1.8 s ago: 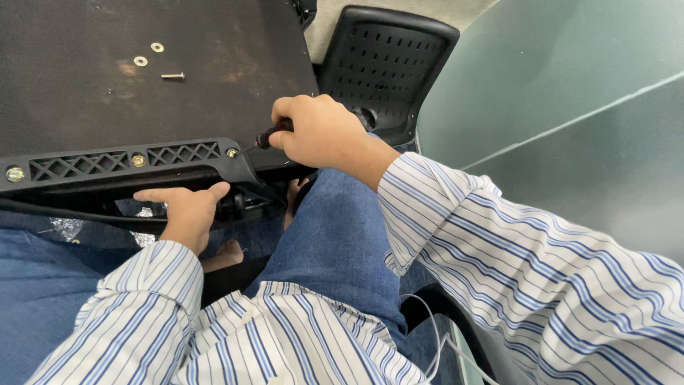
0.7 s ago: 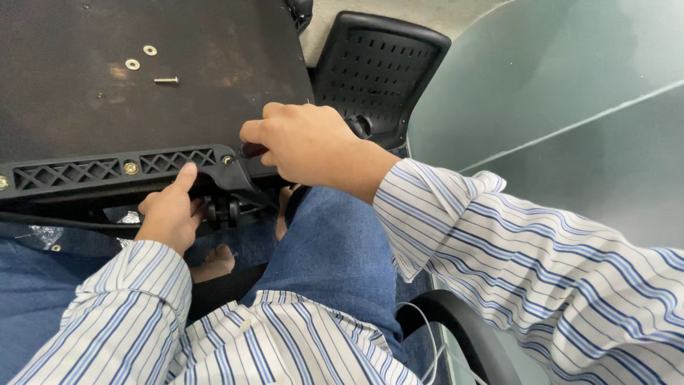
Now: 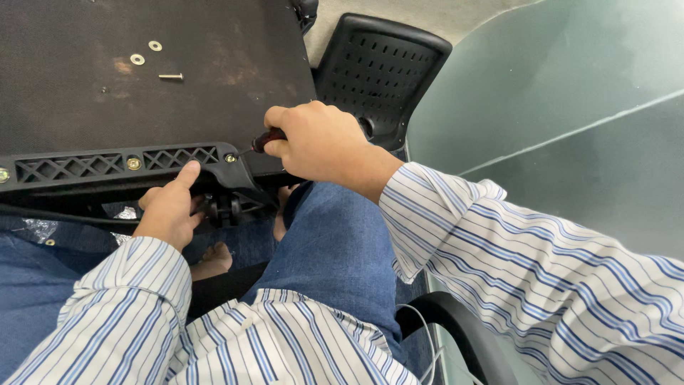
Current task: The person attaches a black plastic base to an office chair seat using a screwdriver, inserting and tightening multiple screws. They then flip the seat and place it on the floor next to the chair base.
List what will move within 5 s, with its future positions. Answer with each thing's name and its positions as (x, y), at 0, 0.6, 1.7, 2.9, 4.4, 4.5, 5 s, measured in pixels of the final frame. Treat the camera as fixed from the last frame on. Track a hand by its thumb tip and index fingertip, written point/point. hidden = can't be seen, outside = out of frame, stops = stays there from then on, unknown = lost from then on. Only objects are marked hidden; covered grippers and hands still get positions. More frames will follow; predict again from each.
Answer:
red and black screwdriver: (264, 141) (245, 159) (237, 131) hidden (287, 149) (276, 148) (204, 166)
black chair seat with armrests: (141, 80) (144, 81) (139, 80) (139, 74) (170, 79) (176, 77) (196, 77)
left hand: (193, 168)/(160, 194) (191, 169)/(159, 192) (192, 165)/(190, 172) (192, 160)/(187, 172) (120, 191)/(141, 200) (135, 187)/(160, 196) (96, 189)/(124, 204)
right hand: (271, 148)/(273, 135) (265, 177)/(267, 163) (233, 139)/(254, 133) (256, 146)/(268, 144) (290, 154)/(312, 135) (278, 156)/(296, 137) (210, 184)/(220, 163)

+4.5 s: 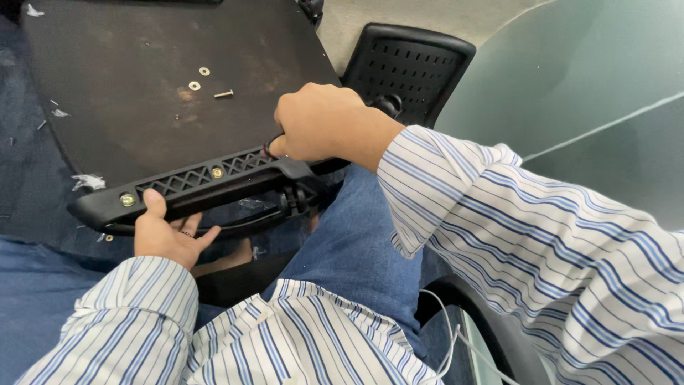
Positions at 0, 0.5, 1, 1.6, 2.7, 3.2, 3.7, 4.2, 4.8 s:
red and black screwdriver: (271, 147) (202, 166) (164, 176) (164, 176) (124, 187) hidden hidden hidden (250, 165)
black chair seat with armrests: (182, 88) (200, 87) (202, 90) (201, 96) (190, 80) (195, 85) (189, 79) (198, 90) (204, 85)
left hand: (147, 191)/(172, 200) (111, 195)/(140, 210) (104, 196)/(157, 229) (114, 194)/(155, 200) (140, 196)/(155, 194) (159, 196)/(158, 199) (161, 195)/(161, 200) (167, 199)/(166, 204) (141, 181)/(70, 220)
right hand: (273, 154)/(292, 135) (207, 183)/(218, 163) (183, 181)/(179, 165) (183, 186)/(178, 165) (125, 170)/(139, 149) (106, 161)/(113, 146) (142, 163)/(146, 157) (132, 189)/(140, 175) (261, 182)/(262, 192)

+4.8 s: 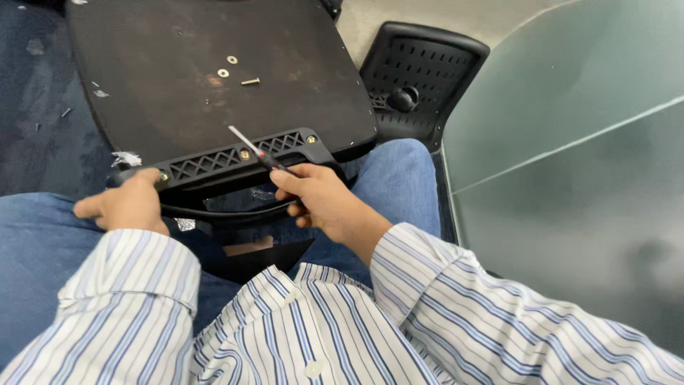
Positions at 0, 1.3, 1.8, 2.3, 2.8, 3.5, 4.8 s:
red and black screwdriver: (265, 158) (353, 157) (297, 131) (216, 147) (196, 161) (216, 176) (212, 177)
black chair seat with armrests: (219, 80) (236, 99) (247, 88) stops
bolt and two washers: (236, 73) (236, 73) (236, 73) (236, 73) (260, 88) hidden hidden
left hand: (156, 173)/(85, 210) (236, 211)/(223, 229) (261, 139)/(260, 166) (222, 150)/(225, 158) (204, 159)/(207, 168) (224, 175)/(228, 184) (219, 176)/(224, 188)
right hand: (276, 175)/(276, 186) (331, 169)/(338, 166) (287, 160)/(294, 152) (256, 159)/(253, 151) (265, 109)/(261, 85) (266, 126)/(262, 124) (269, 143)/(268, 140)

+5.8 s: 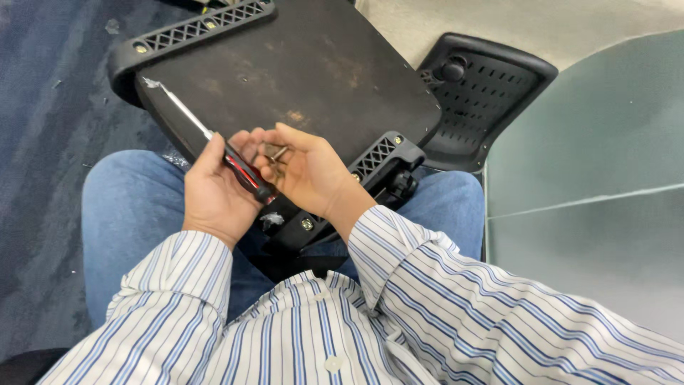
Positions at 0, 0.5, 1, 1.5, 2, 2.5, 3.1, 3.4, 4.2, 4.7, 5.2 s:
red and black screwdriver: (227, 153) (236, 134) (239, 126) (329, 152) (382, 171) (380, 187) (380, 191) (372, 199) (413, 178) (378, 167) (421, 145)
black chair seat with armrests: (283, 91) (283, 91) (283, 91) (283, 91) (283, 91) (299, 85) (301, 90) (296, 87) (303, 97) (303, 97) (308, 92)
bolt and two washers: (277, 155) hidden hidden hidden hidden hidden hidden hidden (269, 202) hidden hidden
left hand: (212, 130)/(246, 131) (207, 114)/(263, 105) (223, 126)/(276, 122) (282, 139)/(314, 164) (217, 158)/(218, 172) (240, 177)/(242, 180) (249, 188)/(256, 183) (257, 187)/(262, 187) (258, 159)/(285, 173) (255, 118)/(258, 130) (194, 95)/(147, 86)
right hand: (285, 127)/(266, 138) (276, 104)/(248, 113) (252, 135)/(272, 113) (334, 121)/(318, 135) (395, 140)/(385, 147) (383, 163)/(381, 164) (377, 155)/(385, 167) (360, 160)/(361, 176) (409, 153)/(408, 151) (370, 128)/(373, 140) (383, 138)/(430, 145)

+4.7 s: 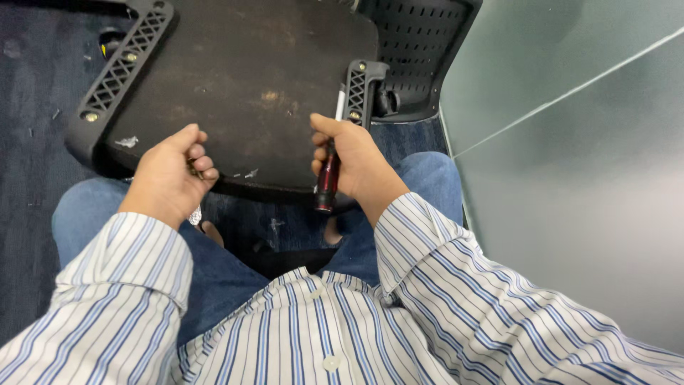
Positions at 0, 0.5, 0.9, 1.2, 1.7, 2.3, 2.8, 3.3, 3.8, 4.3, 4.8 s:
red and black screwdriver: (332, 155) (375, 126) (375, 151) (375, 151) (383, 156) (400, 160) (391, 152) (379, 147) (371, 145) (369, 151) (355, 145)
black chair seat with armrests: (237, 86) (245, 89) (252, 80) (251, 79) (262, 86) (275, 107) (275, 120) (279, 137) (268, 140) (256, 119) (232, 105)
left hand: (193, 125)/(199, 137) (124, 110)/(67, 107) (138, 149)/(111, 161) (138, 145)/(128, 149) (142, 165)/(117, 167) (155, 186)/(151, 187) (154, 202)/(149, 207) (153, 197)/(135, 207) (147, 190)/(127, 205) (132, 157)/(120, 171) (95, 142)/(89, 160)
right hand: (316, 116)/(322, 129) (336, 124)/(384, 124) (339, 130)/(358, 138) (342, 131)/(348, 142) (348, 139)/(355, 146) (364, 147)/(380, 154) (361, 151)/(373, 162) (360, 161)/(373, 174) (358, 163)/(370, 176) (352, 165)/(368, 172) (336, 157)/(353, 166)

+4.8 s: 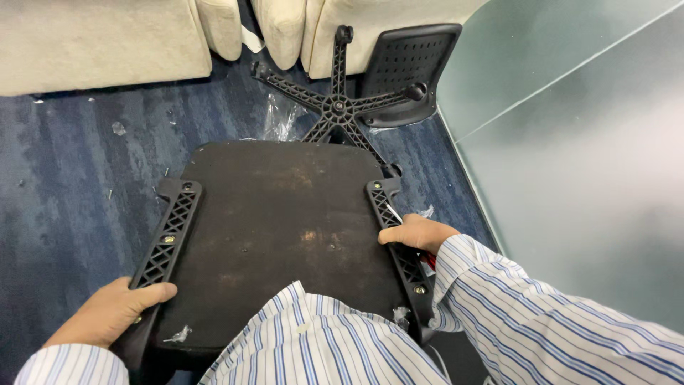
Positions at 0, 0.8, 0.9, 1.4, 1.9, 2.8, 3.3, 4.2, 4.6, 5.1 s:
red and black screwdriver: (399, 217) (362, 216) (362, 215) (356, 182) (361, 128) (369, 149) (360, 147) (286, 184) (294, 171) (233, 131)
black chair seat with armrests: (283, 241) (264, 267) (263, 266) (252, 205) (255, 145) (246, 126) (244, 138) (254, 151) stops
five-leg wheeled chair base: (338, 107) (338, 107) (338, 107) (338, 107) (338, 107) (338, 107) (338, 107) (338, 107) (338, 107) (434, 81)
left hand: (170, 284)/(166, 293) (158, 321)/(149, 343) (157, 318)/(149, 342) (144, 236)/(141, 249) (155, 175)/(145, 179) (196, 201)/(160, 213) (210, 209)/(183, 222) (304, 173)/(304, 192) (310, 159)/(313, 174) (215, 103)/(239, 106)
right hand: (384, 240)/(399, 232) (355, 239)/(375, 229) (353, 238)/(371, 232) (340, 199)/(362, 190) (345, 148)/(371, 132) (358, 170)/(373, 153) (352, 162)/(363, 153) (369, 142)/(333, 146) (416, 169)/(396, 164) (384, 139)/(371, 152)

